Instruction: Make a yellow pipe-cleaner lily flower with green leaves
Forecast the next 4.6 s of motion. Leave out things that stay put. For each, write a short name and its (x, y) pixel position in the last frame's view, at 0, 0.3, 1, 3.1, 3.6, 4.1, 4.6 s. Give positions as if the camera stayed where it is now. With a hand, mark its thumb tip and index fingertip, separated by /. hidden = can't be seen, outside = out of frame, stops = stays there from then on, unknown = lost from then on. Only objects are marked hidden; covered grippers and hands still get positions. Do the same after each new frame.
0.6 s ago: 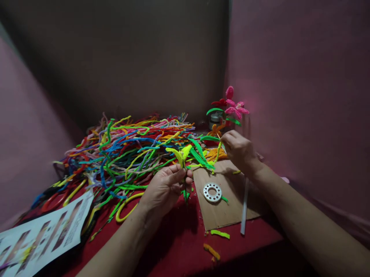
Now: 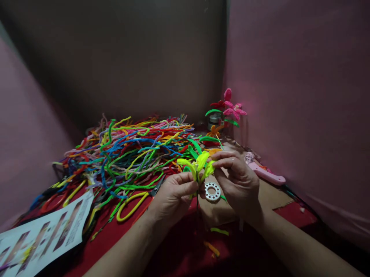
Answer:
yellow pipe-cleaner lily: (195, 166) (196, 166) (193, 164) (193, 165) (193, 165) (192, 163) (183, 159)
pink hot glue gun: (260, 171) (260, 171) (249, 167) (265, 196) (265, 197) (265, 198) (251, 167)
left hand: (202, 183)/(204, 183) (204, 185)/(202, 184) (200, 181)/(200, 179) (201, 180)/(203, 179) (201, 180)/(203, 178) (199, 178)/(198, 179) (192, 174)/(189, 175)
right hand: (216, 167)/(214, 167) (212, 180)/(200, 174) (243, 167)/(238, 154) (239, 196)/(219, 182) unknown

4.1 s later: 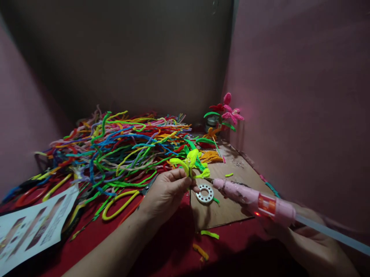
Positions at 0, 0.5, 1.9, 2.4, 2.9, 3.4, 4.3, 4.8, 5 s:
yellow pipe-cleaner lily: (188, 163) (179, 158) (195, 171) (196, 171) (196, 172) (203, 182) (210, 185) stops
pink hot glue gun: (258, 203) (244, 172) hidden hidden (254, 175) stops
yellow pipe-cleaner petal: (203, 173) (200, 165) (211, 179) (211, 176) (211, 176) (220, 186) (226, 188) (227, 199) (227, 198)
left hand: (194, 178)/(193, 179) (187, 174)/(184, 176) (198, 188)/(199, 187) (199, 189)/(200, 192) (200, 191)/(200, 192) (204, 198)/(209, 199) (211, 199)/(209, 203) (200, 196)/(200, 197) (198, 194)/(200, 200)
right hand: (246, 207)/(224, 187) (252, 180)/(243, 168) (211, 182)/(210, 180) (210, 179)/(209, 175) (209, 177)/(208, 176) (207, 188)/(217, 186) (207, 195)/(208, 204) (201, 196)/(200, 190) (199, 194)/(200, 188)

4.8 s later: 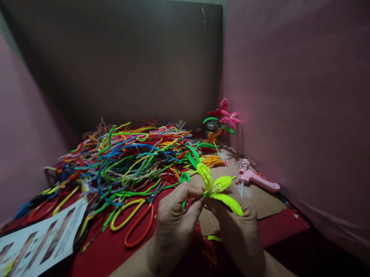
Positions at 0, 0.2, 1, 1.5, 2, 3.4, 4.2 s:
yellow pipe-cleaner lily: (214, 191) (213, 191) (214, 183) (215, 198) (177, 157) (193, 167) (201, 173)
yellow pipe-cleaner petal: (230, 202) (230, 201) (230, 181) hidden hidden hidden hidden
yellow pipe-cleaner petal: hidden hidden hidden hidden (209, 163) (210, 172) (211, 183)
left hand: (204, 201)/(205, 202) (203, 199)/(205, 204) (207, 192)/(208, 194) (212, 207)/(213, 222) (183, 170)/(180, 174) (195, 182)/(198, 189) (202, 189)/(207, 199)
right hand: (206, 200)/(204, 195) (203, 198)/(204, 192) (208, 194)/(205, 196) (207, 201)/(195, 183) (216, 164)/(213, 167) (218, 172)/(221, 167) (213, 179)/(211, 172)

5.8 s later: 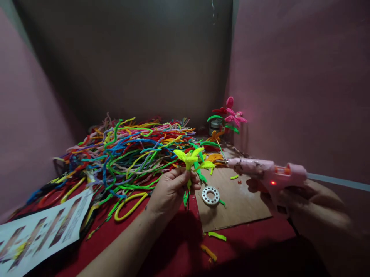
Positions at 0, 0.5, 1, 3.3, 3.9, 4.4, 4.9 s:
yellow pipe-cleaner lily: (188, 158) (191, 160) (193, 161) (183, 157) (187, 159) (190, 162) (202, 172)
pink hot glue gun: (272, 174) (253, 177) (254, 177) (259, 173) hidden hidden hidden
yellow pipe-cleaner petal: (207, 165) (209, 165) (210, 166) (204, 161) (212, 166) (222, 172) (225, 176)
left hand: (192, 172)/(195, 176) (195, 174)/(197, 180) (195, 175)/(197, 181) (188, 170)/(189, 174) (193, 175)/(193, 179) (195, 178)/(197, 179) (203, 184)/(210, 192)
right hand: (271, 187)/(264, 177) (256, 191)/(249, 184) (257, 191)/(250, 174) (263, 185)/(269, 160) (246, 178)/(242, 161) (230, 178)/(232, 172) (224, 177)/(218, 178)

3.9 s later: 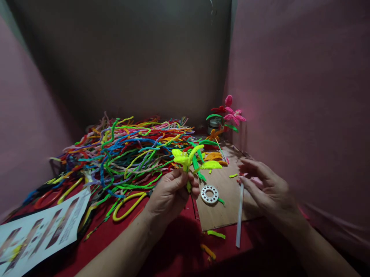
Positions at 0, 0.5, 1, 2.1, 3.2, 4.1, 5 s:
yellow pipe-cleaner lily: (186, 158) (189, 162) (201, 171) (206, 183) (220, 211) (226, 207) (224, 189)
yellow pipe-cleaner petal: (211, 165) (221, 171) (223, 175) (226, 184) (243, 224) (252, 216) (243, 192)
left hand: (192, 175)/(192, 179) (194, 177)/(196, 179) (202, 183)/(209, 191) (206, 196)/(207, 205) (215, 217)/(216, 220) (214, 215)/(217, 219) (213, 200)/(217, 211)
right hand: (245, 176)/(241, 160) (229, 177)/(231, 171) (222, 176)/(217, 177) (221, 185)/(227, 172) (217, 218)/(219, 220) (219, 214)/(217, 217) (215, 207)/(214, 207)

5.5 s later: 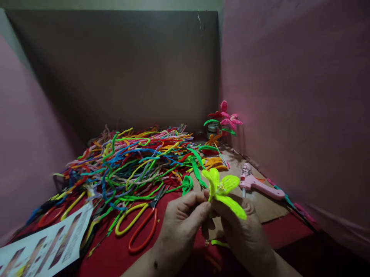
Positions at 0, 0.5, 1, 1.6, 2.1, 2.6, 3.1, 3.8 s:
yellow pipe-cleaner lily: (219, 191) (214, 189) (176, 161) (177, 160) (180, 162) (181, 165) (201, 179) (201, 177)
yellow pipe-cleaner petal: hidden hidden hidden hidden hidden (214, 165) (217, 176) (210, 176)
left hand: (214, 203)/(215, 215) (211, 203)/(213, 212) (183, 175)/(184, 182) (182, 173)/(180, 180) (185, 175)/(184, 184) (188, 178)/(189, 175) (204, 196)/(205, 199) (204, 191)/(205, 194)
right hand: (212, 203)/(211, 213) (210, 202)/(213, 215) (213, 166)/(210, 166) (205, 161)/(201, 161) (208, 155)/(206, 156) (224, 161)/(222, 161) (225, 177)/(230, 178) (257, 182)/(251, 170)

